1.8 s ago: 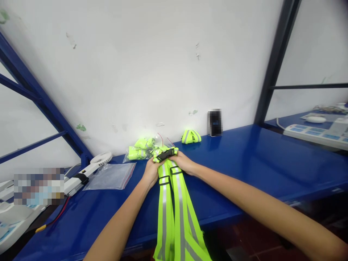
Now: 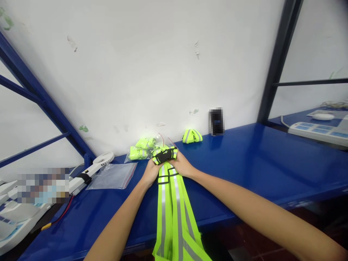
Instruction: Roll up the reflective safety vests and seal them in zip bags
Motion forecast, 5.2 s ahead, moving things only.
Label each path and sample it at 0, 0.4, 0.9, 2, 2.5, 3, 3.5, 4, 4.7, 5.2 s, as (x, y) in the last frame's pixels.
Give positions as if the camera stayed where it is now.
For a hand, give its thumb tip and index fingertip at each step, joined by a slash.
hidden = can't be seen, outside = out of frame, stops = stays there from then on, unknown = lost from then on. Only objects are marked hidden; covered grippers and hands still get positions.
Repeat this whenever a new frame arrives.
neon yellow reflective safety vest: (173, 202) (173, 202) (172, 202) (171, 202) (170, 203) (167, 201) (164, 202) (169, 197) stops
left hand: (168, 162)/(166, 155) (167, 161)/(164, 153) (167, 161)/(165, 156) (161, 163)/(161, 151) (168, 158)/(166, 153) (167, 161)/(159, 148) (159, 155)/(162, 150) (164, 159)/(165, 159) (171, 163)/(166, 152) (171, 164)/(170, 158)
right hand: (168, 159)/(164, 150) (169, 158)/(166, 147) (169, 158)/(164, 149) (166, 156)/(166, 149) (167, 156)/(164, 146) (166, 158)/(160, 155) (166, 158)/(162, 153) (173, 154)/(173, 139) (171, 156)/(169, 143) (173, 158)/(170, 152)

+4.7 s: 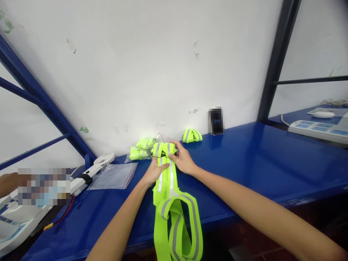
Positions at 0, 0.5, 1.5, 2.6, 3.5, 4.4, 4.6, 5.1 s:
neon yellow reflective safety vest: (171, 196) (168, 197) (168, 190) (168, 183) (170, 180) (171, 175) (168, 180) (167, 171)
left hand: (171, 163)/(166, 152) (171, 163)/(170, 157) (170, 164)/(169, 158) (157, 151)/(162, 151) (160, 161)/(159, 151) (164, 161)/(160, 151) (164, 166)/(160, 149) (167, 159)/(165, 152)
right hand: (171, 155)/(169, 143) (173, 157)/(170, 152) (169, 160)/(167, 142) (167, 151)/(165, 139) (164, 162)/(164, 156) (170, 155)/(169, 148) (167, 152)/(165, 154) (170, 150)/(168, 147)

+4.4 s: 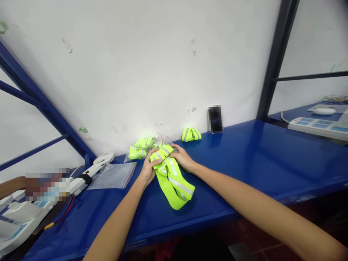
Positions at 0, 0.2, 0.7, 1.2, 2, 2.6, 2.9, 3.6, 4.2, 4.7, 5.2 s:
neon yellow reflective safety vest: (170, 174) (167, 179) (165, 170) (167, 168) (166, 165) (168, 159) (167, 158) (167, 158) (167, 160) (166, 159) (163, 160)
left hand: (163, 160)/(158, 150) (163, 165)/(159, 148) (166, 158)/(164, 151) (161, 154)/(168, 152) (166, 157)/(167, 152) (170, 161)/(170, 156) (169, 158)/(167, 153) (167, 158)/(165, 153) (169, 159)/(168, 153) (169, 164)/(169, 156) (166, 162)/(167, 156)
right hand: (168, 154)/(168, 147) (166, 151)/(163, 154) (169, 149)/(166, 146) (171, 147)/(169, 144) (168, 151)/(166, 144) (173, 146)/(172, 140) (172, 147)/(171, 140) (171, 146)/(171, 141) (170, 149)/(168, 142) (169, 150)/(168, 142) (167, 154)/(165, 147)

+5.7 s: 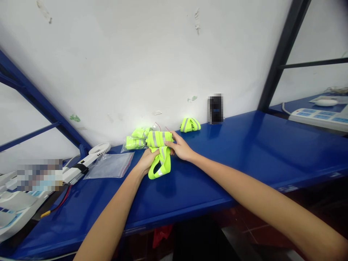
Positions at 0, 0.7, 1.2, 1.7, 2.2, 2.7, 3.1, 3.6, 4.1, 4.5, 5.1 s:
neon yellow reflective safety vest: (160, 150) (159, 153) (163, 154) (162, 148) (160, 145) (161, 146) (163, 146) (166, 137) (165, 138) (162, 142) (165, 143)
left hand: (166, 150)/(166, 148) (164, 151)/(164, 144) (153, 143)/(162, 141) (158, 146)/(158, 137) (156, 151)/(156, 136) (157, 152)/(154, 138) (161, 151)/(156, 138) (165, 147)/(166, 147) (168, 150)/(166, 148) (169, 150)/(167, 148) (168, 154)/(168, 150)
right hand: (164, 142)/(164, 136) (164, 147)/(161, 139) (168, 148)/(163, 142) (164, 142)/(165, 135) (161, 146)/(161, 143) (163, 151)/(162, 136) (167, 150)/(164, 138) (171, 142)/(176, 132) (169, 141)/(173, 132) (169, 146)/(167, 135) (173, 148)/(163, 137)

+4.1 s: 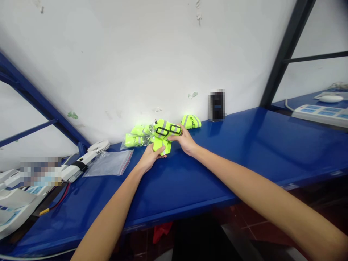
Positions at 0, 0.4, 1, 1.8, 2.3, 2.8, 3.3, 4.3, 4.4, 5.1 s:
neon yellow reflective safety vest: (165, 135) (162, 139) (164, 140) (165, 147) (166, 152) (168, 150) (162, 152) (164, 152) stops
clear plastic zip bag: hidden hidden hidden hidden hidden hidden (132, 167) (129, 151) (135, 155) (140, 150)
stack of clear zip bags: (109, 163) (109, 163) (109, 163) (109, 163) (109, 163) (107, 163) (128, 170) stops
left hand: (167, 147)/(165, 145) (169, 148)/(166, 146) (168, 152)/(167, 148) (166, 153)/(157, 136) (167, 155)/(160, 150) (131, 148)/(126, 156) (157, 159)/(152, 165) (152, 147)/(153, 151) (154, 147)/(154, 146) (161, 159)/(161, 139)
right hand: (168, 138)/(173, 129) (169, 143)/(166, 132) (172, 145)/(162, 134) (166, 148)/(162, 140) (164, 152)/(164, 148) (165, 148)/(166, 142) (161, 150)/(158, 140) (160, 148)/(161, 140) (160, 146)/(163, 139) (162, 145)/(165, 139)

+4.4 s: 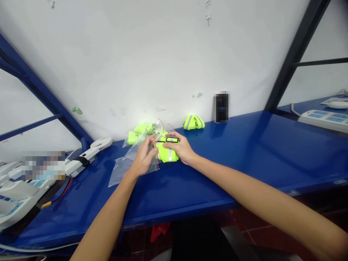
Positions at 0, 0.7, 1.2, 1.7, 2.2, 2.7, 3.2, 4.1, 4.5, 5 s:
clear plastic zip bag: (138, 153) (143, 148) (146, 149) (150, 149) (151, 152) (153, 153) (153, 155) (158, 153) stops
left hand: (157, 146)/(158, 144) (164, 158)/(165, 138) (170, 157)/(166, 135) (175, 160)/(171, 136) (167, 160)/(167, 139) (171, 159)/(168, 139) (171, 160)/(170, 141) (172, 159)/(177, 144) (176, 159)/(174, 138) (173, 157)/(172, 138)
right hand: (163, 145)/(167, 138) (166, 144)/(168, 138) (168, 140)/(172, 135) (166, 142)/(173, 136) (165, 145)/(165, 138) (162, 148)/(165, 138) (162, 149)/(166, 143) (165, 154)/(166, 148) (167, 148)/(166, 147) (169, 148)/(163, 147)

